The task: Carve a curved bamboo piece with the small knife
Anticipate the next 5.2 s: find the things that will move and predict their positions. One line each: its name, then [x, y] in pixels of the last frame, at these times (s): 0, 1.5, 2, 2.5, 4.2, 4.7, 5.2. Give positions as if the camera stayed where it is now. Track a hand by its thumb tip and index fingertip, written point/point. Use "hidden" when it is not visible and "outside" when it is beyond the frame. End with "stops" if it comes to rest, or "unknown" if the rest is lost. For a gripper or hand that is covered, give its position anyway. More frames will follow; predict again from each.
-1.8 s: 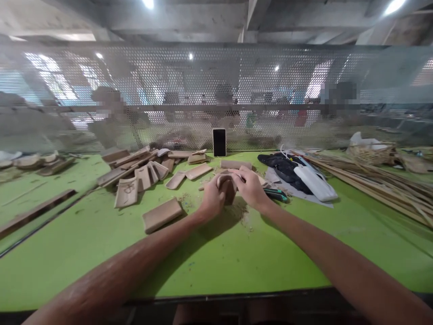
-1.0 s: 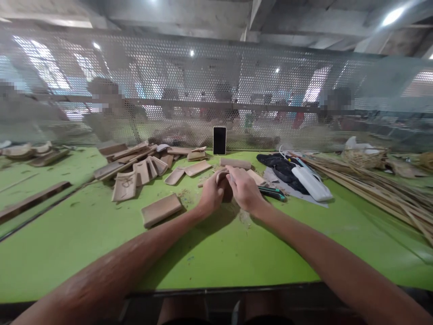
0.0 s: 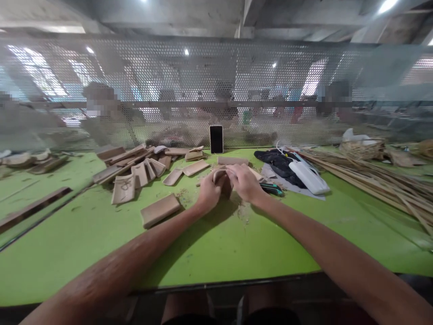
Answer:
right hand: [225, 173]/[221, 168] [225, 168]/[218, 166] [226, 166]/[217, 166] [228, 164]/[218, 166] [223, 171]/[220, 164] [230, 165]/[223, 164] [226, 169]/[223, 162]

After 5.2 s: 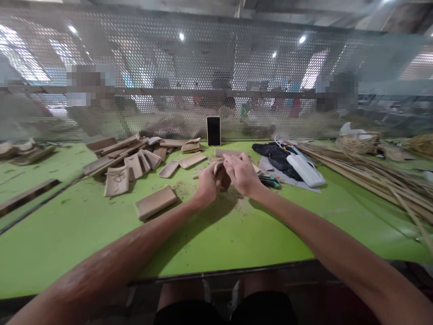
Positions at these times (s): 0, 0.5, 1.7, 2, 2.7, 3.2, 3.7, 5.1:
right hand: [225, 160]/[221, 153] [218, 167]/[221, 150] [225, 160]/[217, 154] [225, 158]/[216, 154] [225, 158]/[218, 154] [226, 158]/[218, 157] [225, 156]/[217, 160] [226, 162]/[220, 155]

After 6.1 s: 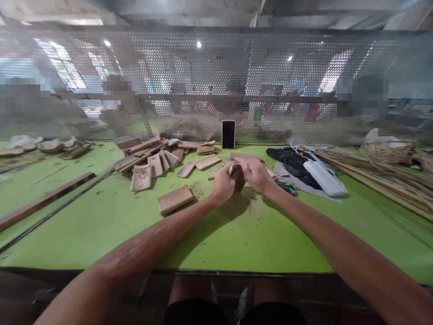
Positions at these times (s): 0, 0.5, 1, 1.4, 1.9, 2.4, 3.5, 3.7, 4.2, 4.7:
left hand: [237, 175]/[243, 168] [234, 179]/[241, 168] [240, 176]/[244, 170] [242, 175]/[244, 171] [241, 172]/[245, 174] [240, 180]/[242, 180] [241, 181]/[243, 181] [241, 182]/[243, 181] [242, 181]/[244, 182] [240, 179]/[244, 178]
right hand: [240, 166]/[231, 161] [237, 170]/[230, 160] [238, 168]/[232, 160] [236, 170]/[230, 163] [241, 174]/[233, 159] [242, 176]/[233, 160] [240, 174]/[238, 148] stops

